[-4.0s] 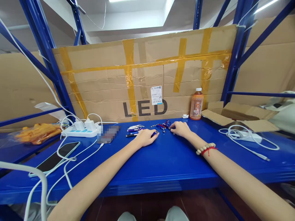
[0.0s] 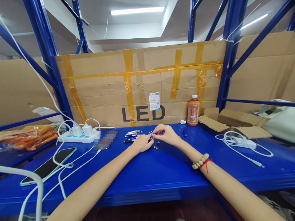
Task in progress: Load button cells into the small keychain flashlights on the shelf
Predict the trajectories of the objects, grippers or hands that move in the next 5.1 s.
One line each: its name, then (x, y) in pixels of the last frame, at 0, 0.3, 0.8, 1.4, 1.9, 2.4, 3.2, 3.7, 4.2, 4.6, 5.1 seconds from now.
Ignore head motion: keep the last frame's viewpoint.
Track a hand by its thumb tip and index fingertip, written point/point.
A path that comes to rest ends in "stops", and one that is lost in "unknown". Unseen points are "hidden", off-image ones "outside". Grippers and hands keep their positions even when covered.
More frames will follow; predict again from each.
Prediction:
silver button cell: (157, 148) (157, 148) (157, 148) (157, 148) (157, 148) (157, 148) (154, 144) (151, 136) hidden hidden hidden
right hand: (154, 135)/(153, 134) (152, 135)/(151, 136) (152, 135)/(152, 137) (151, 134)/(152, 136) (151, 137)/(151, 138) (153, 147)/(156, 144) (154, 143)/(155, 143) (151, 136)/(152, 136) (152, 134)/(155, 136) (154, 147)/(156, 146) (158, 144)/(157, 143)

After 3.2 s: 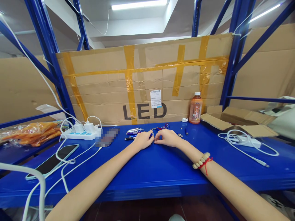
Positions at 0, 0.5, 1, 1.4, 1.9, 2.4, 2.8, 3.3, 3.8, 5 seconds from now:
silver button cell: (155, 142) (152, 134) hidden hidden hidden hidden hidden hidden hidden hidden
right hand: (155, 141)/(156, 141) (152, 133)/(153, 134) (153, 132)/(156, 134) (155, 145)/(158, 143) (159, 141)/(158, 141) (158, 142)/(159, 141) (158, 142)/(157, 140) (158, 141)/(158, 141) (156, 130)/(156, 130) (158, 138)/(158, 137)

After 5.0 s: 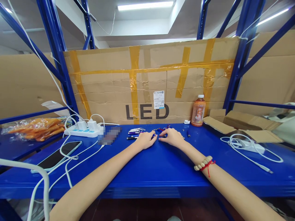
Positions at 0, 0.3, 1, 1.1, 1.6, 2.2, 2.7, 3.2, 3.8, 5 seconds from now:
right hand: (160, 139)/(159, 137) (162, 140)/(159, 139) (159, 141)/(159, 139) (159, 141)/(159, 139) (159, 142)/(160, 139) (161, 134)/(161, 132) (161, 136)/(160, 135) (167, 127)/(164, 126) (182, 116)/(178, 114) (177, 130)/(176, 131)

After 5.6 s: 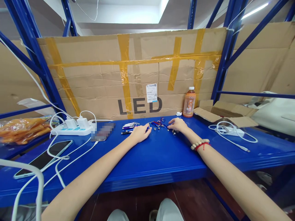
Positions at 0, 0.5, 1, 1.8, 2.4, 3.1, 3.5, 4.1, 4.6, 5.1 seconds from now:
small flashlight end cap: (168, 127) (169, 118) (163, 120) (157, 127) (154, 128) (152, 129) stops
right hand: (169, 128)/(169, 124) (170, 118)/(168, 118) (164, 120)/(163, 121) (158, 127)/(158, 129) (155, 129)/(153, 127) (155, 129)/(151, 127) (153, 131)/(150, 128) (157, 131)/(152, 129) (154, 133)/(152, 129) (154, 131)/(152, 129)

